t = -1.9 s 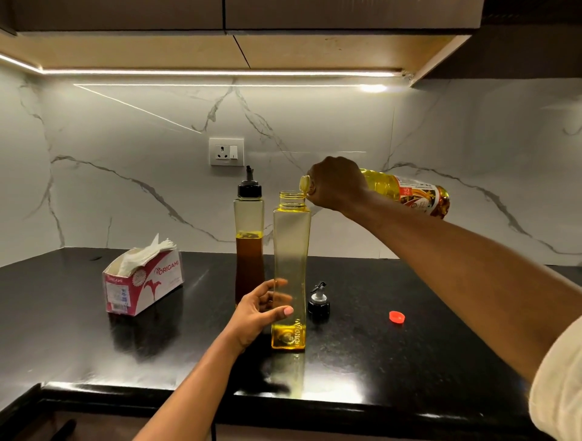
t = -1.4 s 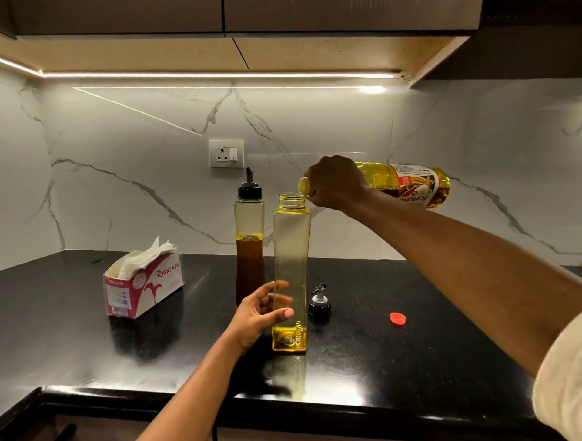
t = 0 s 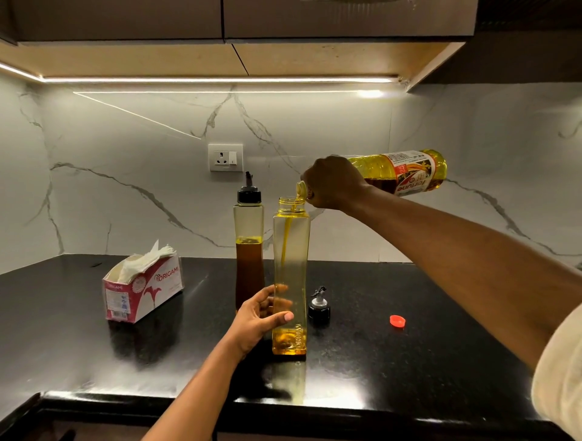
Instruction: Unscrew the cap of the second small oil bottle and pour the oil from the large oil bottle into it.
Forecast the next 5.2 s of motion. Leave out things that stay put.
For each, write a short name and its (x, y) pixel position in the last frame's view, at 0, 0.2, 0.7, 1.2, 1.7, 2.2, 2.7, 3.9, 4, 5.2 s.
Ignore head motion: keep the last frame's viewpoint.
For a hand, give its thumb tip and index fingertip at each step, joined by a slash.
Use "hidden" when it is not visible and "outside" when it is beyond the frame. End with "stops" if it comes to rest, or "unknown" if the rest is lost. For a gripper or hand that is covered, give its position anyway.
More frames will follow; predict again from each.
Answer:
large yellow plastic oil bottle: (380, 175) (380, 176) (379, 175) (379, 171) (379, 170) (379, 169) (379, 167) (369, 154) stops

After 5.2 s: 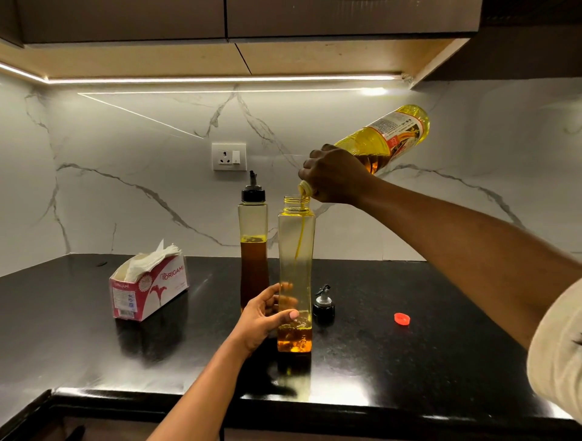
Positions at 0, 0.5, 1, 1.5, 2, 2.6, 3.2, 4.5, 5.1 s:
large yellow plastic oil bottle: (370, 148) (369, 147) (367, 144) (366, 142) (366, 142) (364, 138) stops

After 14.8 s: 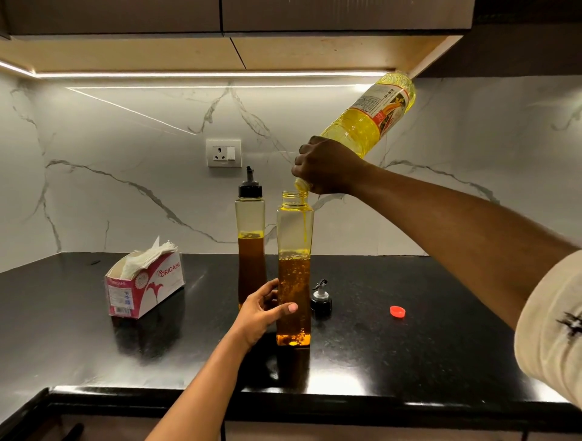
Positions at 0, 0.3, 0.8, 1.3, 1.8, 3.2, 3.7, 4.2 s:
large yellow plastic oil bottle: (358, 126) (358, 125) (355, 122) (348, 116) (335, 110) (314, 117) (305, 113) (311, 113)
right hand: (309, 180)/(312, 176) (311, 181)/(314, 177) (309, 182)/(313, 177) (306, 178)/(309, 172) (311, 176)/(310, 171) (310, 169)/(295, 168) stops

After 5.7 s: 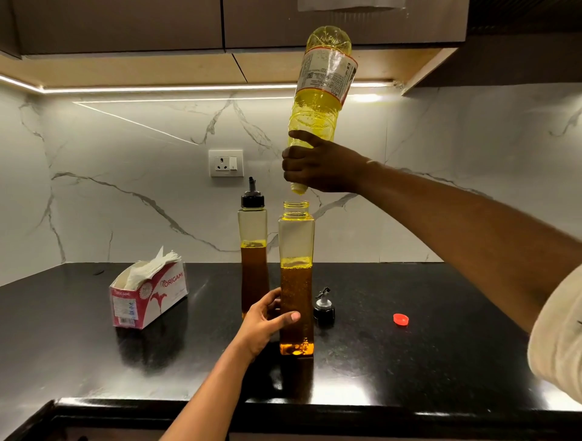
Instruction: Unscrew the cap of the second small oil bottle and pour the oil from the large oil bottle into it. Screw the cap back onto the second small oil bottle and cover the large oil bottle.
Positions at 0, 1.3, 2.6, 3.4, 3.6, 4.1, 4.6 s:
large yellow plastic oil bottle: (316, 109) (379, 160) (379, 265) stops
left hand: (302, 319)/(291, 291) (303, 319)/(291, 291) (304, 314)/(286, 284) (307, 309)/(291, 286) (305, 313)/(288, 287) (295, 310)/(283, 286) (295, 310)/(279, 284)
right hand: (312, 168)/(298, 170) (313, 191)/(309, 177) (359, 201)/(360, 210) (361, 227)/(370, 212) (360, 227)/(372, 212) (356, 235)/(363, 228) (317, 310)/(326, 277)

